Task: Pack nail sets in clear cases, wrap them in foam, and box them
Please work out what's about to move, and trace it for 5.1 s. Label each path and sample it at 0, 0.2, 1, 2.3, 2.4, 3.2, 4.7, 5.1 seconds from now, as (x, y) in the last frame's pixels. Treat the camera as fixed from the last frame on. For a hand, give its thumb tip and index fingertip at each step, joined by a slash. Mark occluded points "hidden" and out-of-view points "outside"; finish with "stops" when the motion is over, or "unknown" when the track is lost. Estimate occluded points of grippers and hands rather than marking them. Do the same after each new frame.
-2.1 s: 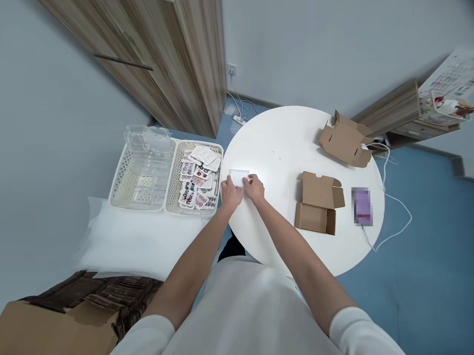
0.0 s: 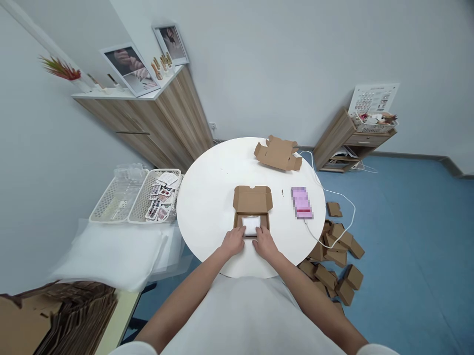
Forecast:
brown cardboard mailer box: (252, 216) (252, 216) (252, 212) (250, 229) (251, 227) (250, 223) (249, 221) (246, 234)
left hand: (241, 241)/(248, 229) (241, 236)/(245, 227) (223, 201)/(237, 205) (238, 241)/(235, 226) (237, 236)/(236, 226) (236, 225)/(234, 213) (232, 234)/(234, 225) (230, 243)/(226, 238)
right hand: (256, 242)/(255, 232) (258, 236)/(256, 224) (278, 201)/(268, 202) (266, 243)/(267, 229) (269, 237)/(269, 225) (269, 218)/(265, 218) (268, 233)/(265, 227) (261, 244)/(264, 242)

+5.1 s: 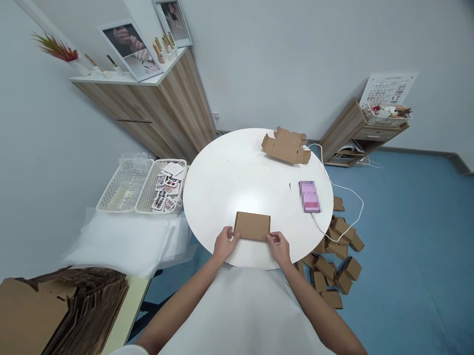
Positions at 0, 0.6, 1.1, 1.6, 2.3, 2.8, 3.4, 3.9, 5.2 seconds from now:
brown cardboard mailer box: (253, 226) (249, 230) (244, 237) (248, 236) (366, 273) hidden hidden hidden hidden
left hand: (238, 235)/(233, 229) (232, 237)/(233, 226) (225, 238)/(225, 228) (232, 239)/(233, 228) (350, 275)/(349, 252) (360, 262)/(354, 247) (283, 256)/(280, 243) (185, 267)/(184, 256) (150, 200)/(150, 197)
right hand: (269, 237)/(271, 234) (261, 244)/(266, 234) (256, 253)/(265, 243) (258, 251)/(265, 239) (374, 296)/(385, 293) (384, 291)/(390, 286) (316, 259)/(314, 249) (209, 261)/(212, 252) (163, 204)/(162, 199)

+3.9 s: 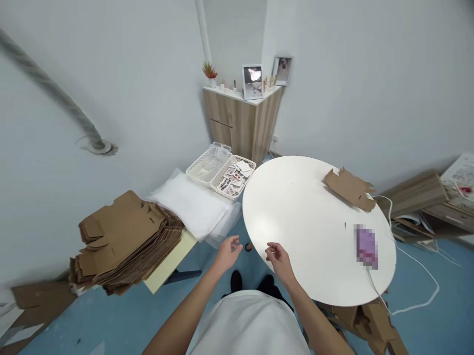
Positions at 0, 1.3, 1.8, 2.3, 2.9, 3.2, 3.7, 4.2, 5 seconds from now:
white card of dark press-on nails: hidden (225, 181) (225, 185) (229, 179) (243, 188) (270, 206) (308, 235) (302, 233) (259, 201)
left hand: (243, 245)/(241, 236) (224, 181)/(224, 179) (222, 182)/(224, 180) (225, 178)/(225, 175) (239, 185)/(240, 184) (264, 202)/(264, 202) (305, 231)/(304, 231) (296, 230)/(297, 223) (252, 204)/(256, 197)
right hand: (269, 249)/(268, 245) (229, 189)/(228, 184) (228, 190)/(229, 185) (233, 179)/(234, 182) (247, 188)/(247, 192) (276, 207)/(275, 209) (315, 245)/(316, 235) (307, 246)/(310, 231) (263, 208)/(266, 198)

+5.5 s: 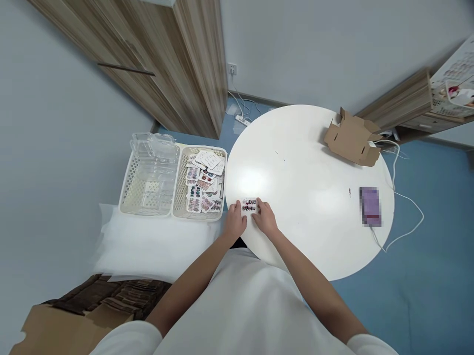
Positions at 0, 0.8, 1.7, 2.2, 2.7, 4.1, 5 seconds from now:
white card of dark press-on nails: (249, 206) (245, 197) stops
clear hinged plastic case: hidden hidden hidden hidden hidden (162, 183) (189, 280)
left hand: (244, 216)/(241, 201) (242, 212)/(238, 195) (252, 255)/(245, 240) (228, 280)/(219, 265) (177, 285)/(171, 271) (160, 187)/(155, 180) (179, 287)/(181, 266)
right hand: (255, 215)/(257, 199) (251, 209)/(255, 195) (278, 240)/(275, 233) (255, 252)/(252, 238) (208, 257)/(210, 246) (165, 179)/(166, 181) (199, 292)/(205, 262)

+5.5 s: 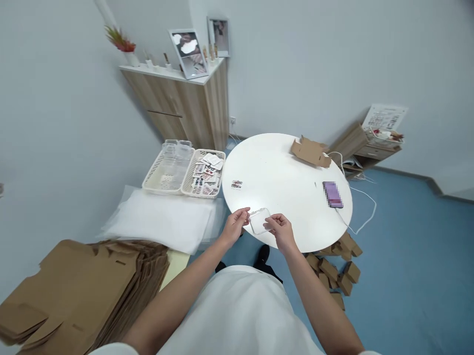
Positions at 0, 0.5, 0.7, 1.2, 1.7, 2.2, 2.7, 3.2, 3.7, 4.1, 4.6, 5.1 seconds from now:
clear hinged plastic case: (259, 221) (296, 209) (297, 207) (299, 200) (301, 205) (300, 205) (299, 205) (301, 203) (300, 202) (300, 204) (297, 203) (290, 204)
left hand: (247, 214)/(251, 210) (292, 203)/(290, 203) (292, 201)/(289, 200) (297, 198)/(298, 202) (298, 203)/(292, 194) (297, 216)/(296, 195) (299, 215)/(296, 195) (299, 212)/(294, 195) (294, 201)/(293, 201) (296, 209)/(292, 205) (295, 212)/(291, 207) (287, 213)/(283, 207)
right hand: (269, 219)/(271, 220) (307, 208)/(307, 212) (309, 208)/(307, 207) (304, 210)/(300, 205) (313, 208)/(312, 210) (311, 215)/(309, 204) (310, 216)/(307, 203) (314, 210)/(310, 200) (310, 210)/(307, 200) (314, 193)/(308, 197) (310, 191)/(301, 196) (299, 216)/(296, 209)

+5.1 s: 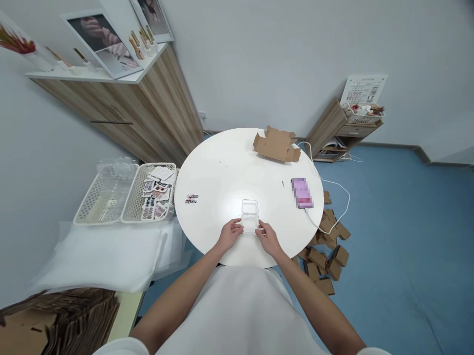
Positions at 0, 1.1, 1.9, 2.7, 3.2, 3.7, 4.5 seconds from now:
white card of dark press-on nails: (192, 198) (192, 198) (192, 198) (191, 199) (191, 200) (194, 203) (249, 228)
left hand: (244, 229)/(242, 221) (243, 236)/(245, 227) (215, 229)/(214, 219) (185, 207)/(189, 194) (184, 206)/(189, 196) (189, 211)/(192, 197) (243, 238)/(244, 222)
right hand: (258, 231)/(256, 221) (258, 238)/(258, 227) (241, 229)/(241, 220) (197, 207)/(199, 195) (198, 207)/(199, 196) (199, 211)/(202, 196) (254, 239)/(255, 222)

